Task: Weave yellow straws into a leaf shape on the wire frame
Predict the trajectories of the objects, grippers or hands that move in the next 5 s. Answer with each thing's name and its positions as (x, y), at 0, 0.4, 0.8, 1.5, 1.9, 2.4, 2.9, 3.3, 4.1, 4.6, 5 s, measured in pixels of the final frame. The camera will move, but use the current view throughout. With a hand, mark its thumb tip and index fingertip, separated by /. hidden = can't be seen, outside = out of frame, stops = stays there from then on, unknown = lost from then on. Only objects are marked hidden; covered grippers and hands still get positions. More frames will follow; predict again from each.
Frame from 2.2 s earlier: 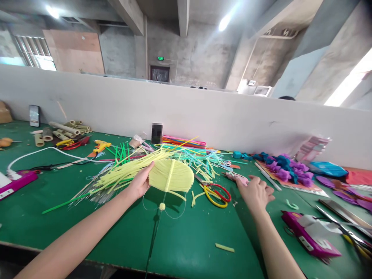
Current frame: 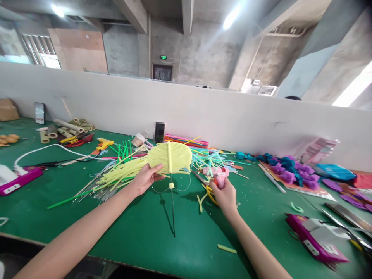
pink hot glue gun: (218, 174) (214, 175) (213, 175) (213, 174) (213, 174) (213, 174) (213, 174) (213, 174) (213, 175) (211, 175) (235, 173)
right hand: (211, 181)/(219, 187) (208, 181)/(217, 188) (207, 181)/(216, 188) (207, 181)/(216, 187) (207, 180)/(216, 187) (208, 180)/(216, 187) (207, 180)/(216, 188) (207, 181)/(216, 188) (207, 180)/(217, 188) (206, 180)/(215, 188) (228, 178)/(235, 180)

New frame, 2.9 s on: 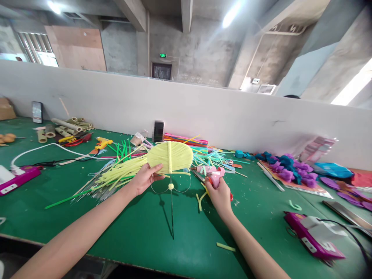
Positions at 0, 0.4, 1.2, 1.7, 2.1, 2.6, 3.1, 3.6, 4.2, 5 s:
yellow woven leaf on wire frame: (170, 158) (170, 158) (170, 158) (170, 158) (171, 158) (175, 163) (176, 165) (171, 158) (175, 163) (181, 173)
pink hot glue gun: (212, 173) (212, 173) (212, 174) (210, 174) (234, 171) (243, 185) stops
left hand: (163, 166)/(164, 163) (163, 166)/(164, 163) (163, 166)/(164, 163) (163, 166)/(164, 163) (163, 166)/(164, 163) (164, 170)/(167, 168) (167, 171)/(169, 168) (163, 167)/(164, 164) (166, 170)/(168, 168) (172, 179)/(176, 175)
right hand: (206, 179)/(215, 186) (206, 179)/(215, 187) (206, 179)/(216, 187) (205, 179)/(214, 186) (227, 177)/(234, 179) (210, 177)/(211, 173) (183, 190)/(180, 188) (203, 182)/(199, 180) (202, 180)/(198, 178) (190, 188)/(184, 187)

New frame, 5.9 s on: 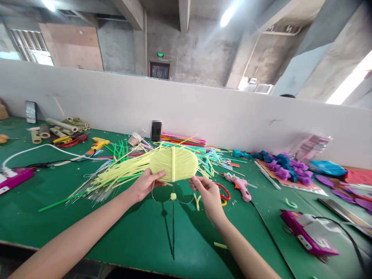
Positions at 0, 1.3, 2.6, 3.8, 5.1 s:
left hand: (166, 172)/(167, 170) (168, 176)/(171, 172) (171, 180)/(173, 169) (167, 174)/(169, 170) (169, 177)/(171, 168)
right hand: (194, 177)/(191, 180) (194, 178)/(192, 182) (185, 183)/(184, 188) (198, 176)/(193, 184) (193, 180)/(189, 186)

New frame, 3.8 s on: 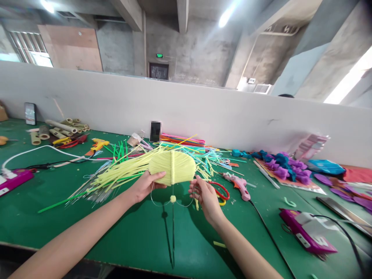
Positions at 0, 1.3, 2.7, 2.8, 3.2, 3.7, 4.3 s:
right hand: (197, 176)/(192, 184) (191, 180)/(188, 186) (190, 180)/(185, 185) (189, 181)/(184, 184) (189, 180)/(184, 185) (189, 181)/(185, 184) (193, 180)/(190, 186)

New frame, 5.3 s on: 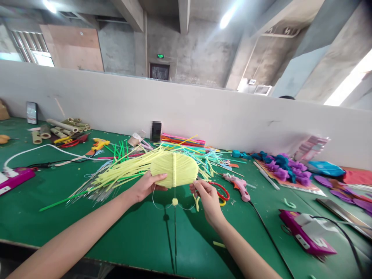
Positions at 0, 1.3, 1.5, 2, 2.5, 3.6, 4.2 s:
yellow woven leaf on wire frame: (174, 170) (177, 169) (178, 174) (199, 180) (194, 181) (174, 175) (170, 168)
left hand: (167, 175)/(170, 170) (157, 163)/(169, 168) (163, 176)/(175, 175) (173, 181)/(174, 171) (174, 182)/(179, 180) (165, 173)/(170, 171) (160, 168)/(165, 166)
right hand: (194, 181)/(191, 186) (194, 180)/(193, 186) (188, 184)/(186, 189) (182, 194)/(179, 198) (178, 198)/(170, 204) (190, 184)/(189, 184) (191, 183)/(191, 183)

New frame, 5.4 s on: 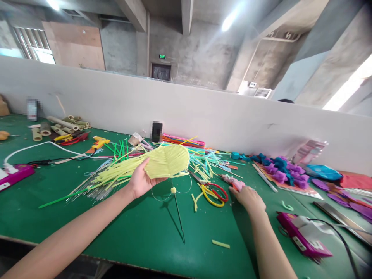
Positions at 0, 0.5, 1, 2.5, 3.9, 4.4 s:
pink hot glue gun: hidden (243, 172) (215, 171) (210, 173) stops

